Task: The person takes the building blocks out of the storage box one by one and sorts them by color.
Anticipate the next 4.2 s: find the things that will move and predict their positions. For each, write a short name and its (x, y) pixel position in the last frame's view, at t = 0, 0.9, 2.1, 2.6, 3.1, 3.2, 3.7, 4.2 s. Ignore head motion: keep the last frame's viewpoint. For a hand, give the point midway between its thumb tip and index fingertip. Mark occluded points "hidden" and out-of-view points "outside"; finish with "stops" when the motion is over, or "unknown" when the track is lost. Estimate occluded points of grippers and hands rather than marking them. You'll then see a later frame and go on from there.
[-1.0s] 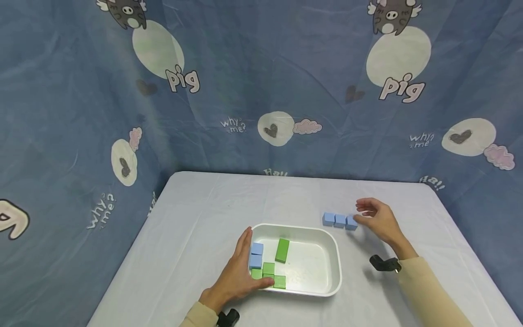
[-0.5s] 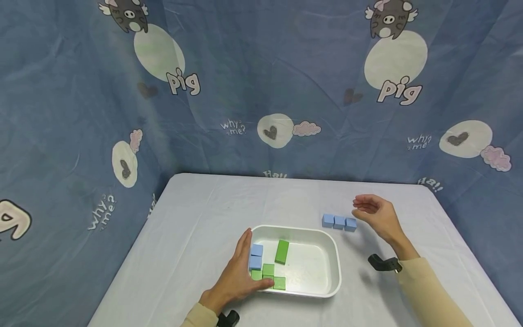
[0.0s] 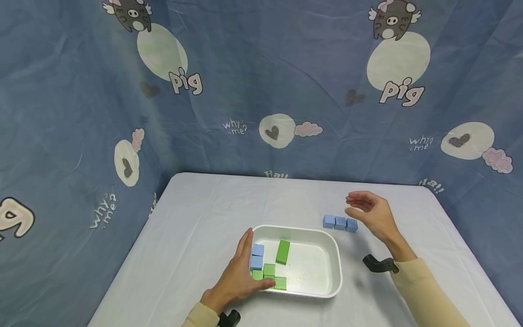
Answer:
right hand: (338, 202) (314, 203) (282, 210) (272, 217) (260, 226) (259, 228) (256, 231) (250, 238)

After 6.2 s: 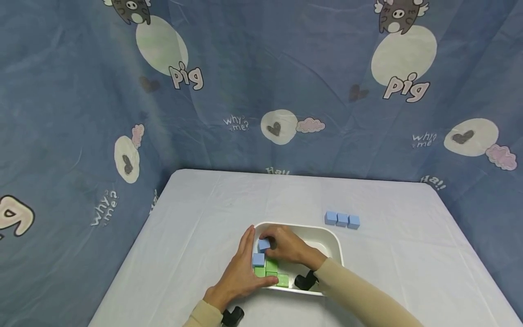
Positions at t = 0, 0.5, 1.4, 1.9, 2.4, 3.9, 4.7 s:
light blue cube block: (264, 246) (266, 242) (288, 224) (298, 216) (315, 210) (364, 206) (373, 213)
right hand: (255, 245) (258, 242) (278, 225) (289, 217) (304, 210) (352, 204) (362, 212)

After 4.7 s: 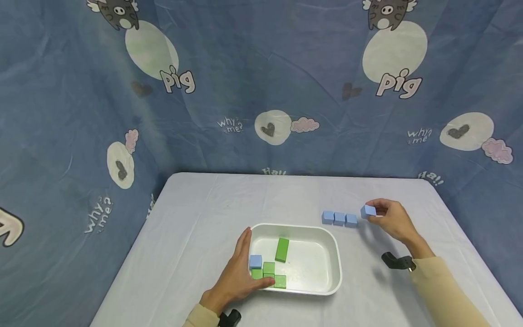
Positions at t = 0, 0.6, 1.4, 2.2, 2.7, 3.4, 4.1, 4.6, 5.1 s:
light blue cube block: (369, 212) (367, 219) (363, 222) stops
right hand: (358, 211) (357, 218) (354, 223) (352, 223) (357, 214) (346, 201) (336, 198) (322, 203) (296, 212)

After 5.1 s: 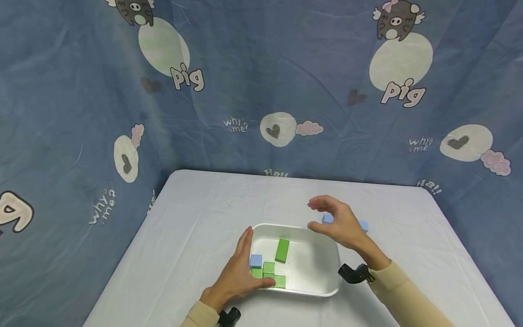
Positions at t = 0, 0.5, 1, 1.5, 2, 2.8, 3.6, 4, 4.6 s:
right hand: (300, 213) (285, 218) (275, 221) (266, 224) (259, 233) (250, 245) (248, 262) (248, 261) (251, 253)

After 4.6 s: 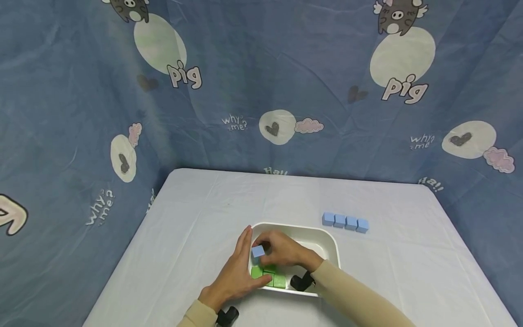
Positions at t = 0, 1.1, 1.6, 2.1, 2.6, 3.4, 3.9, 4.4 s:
light blue cube block: (258, 253) (279, 232) (299, 222) (319, 215) (345, 213) (376, 213) (383, 219) (379, 225)
right hand: (251, 253) (270, 232) (289, 224) (310, 215) (335, 212) (364, 212) (370, 218) (367, 225)

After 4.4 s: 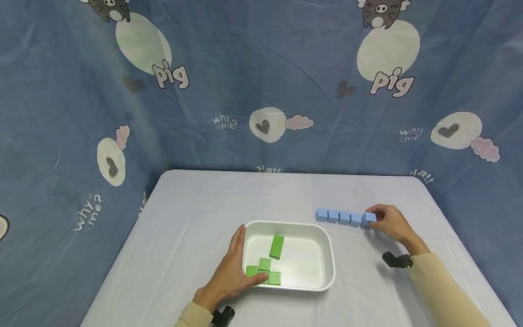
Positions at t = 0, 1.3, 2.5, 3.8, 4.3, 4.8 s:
right hand: (359, 219) (358, 215) (305, 205) (268, 235) (269, 248) (272, 254)

